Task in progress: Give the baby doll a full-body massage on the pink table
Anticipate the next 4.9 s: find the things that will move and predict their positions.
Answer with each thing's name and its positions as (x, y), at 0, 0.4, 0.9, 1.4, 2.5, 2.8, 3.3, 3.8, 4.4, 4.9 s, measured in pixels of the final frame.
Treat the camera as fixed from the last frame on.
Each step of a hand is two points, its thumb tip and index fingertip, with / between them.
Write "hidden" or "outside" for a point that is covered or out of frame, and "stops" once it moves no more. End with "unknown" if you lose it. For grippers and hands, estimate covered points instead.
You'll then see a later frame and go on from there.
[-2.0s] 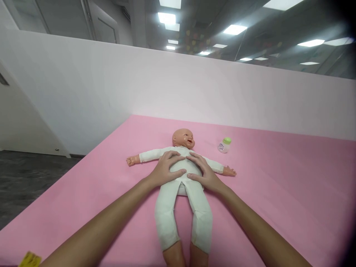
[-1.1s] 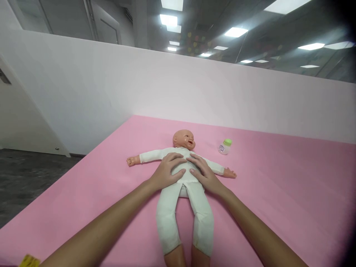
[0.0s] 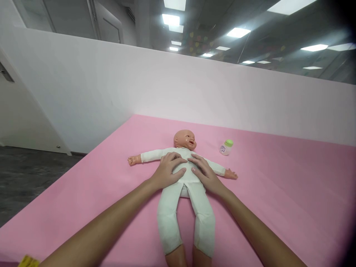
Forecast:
right hand: (193, 168)/(188, 159) (191, 173)/(188, 159) (193, 169)/(188, 159) (191, 174)/(188, 159) (189, 178)/(188, 159) (190, 177)/(188, 159) (191, 171)/(188, 160) unknown

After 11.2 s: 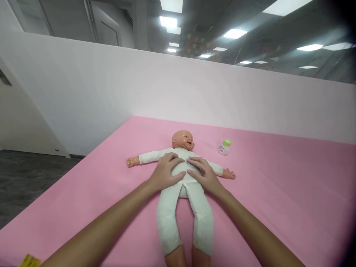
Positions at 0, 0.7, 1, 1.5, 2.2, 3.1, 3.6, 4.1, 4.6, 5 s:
left hand: (185, 172)/(186, 162) (184, 171)/(185, 165) (184, 171)/(185, 164) (185, 171)/(185, 164) (183, 169)/(182, 166) (183, 170)/(186, 160) (182, 168)/(184, 164) stops

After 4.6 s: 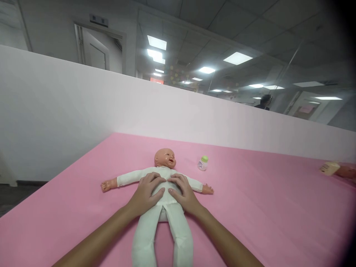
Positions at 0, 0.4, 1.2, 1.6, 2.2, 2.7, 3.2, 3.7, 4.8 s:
right hand: (170, 190)/(168, 181) (170, 189)/(169, 178) (169, 192)/(170, 175) (168, 193)/(170, 173) (168, 194)/(169, 176) (167, 197)/(171, 173) (169, 191)/(169, 176) stops

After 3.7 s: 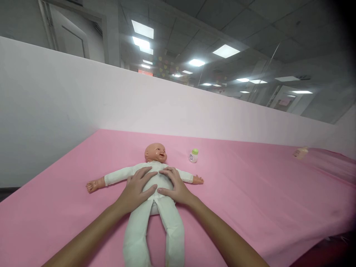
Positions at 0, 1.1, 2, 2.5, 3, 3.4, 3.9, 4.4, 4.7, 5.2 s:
left hand: (155, 185)/(158, 173) (154, 184)/(159, 173) (155, 184)/(157, 180) (154, 184)/(156, 170) (154, 183)/(155, 180) (154, 184)/(150, 187) (153, 185)/(148, 189) (153, 184)/(155, 181) (158, 187)/(159, 173) (158, 187)/(158, 178)
right hand: (158, 192)/(159, 172) (159, 189)/(158, 172) (160, 186)/(159, 176) (160, 186)/(163, 169) (160, 186)/(160, 175) (161, 185)/(163, 182) (162, 184)/(164, 182) (162, 185)/(160, 174) (160, 187)/(160, 171) (160, 188)/(159, 175)

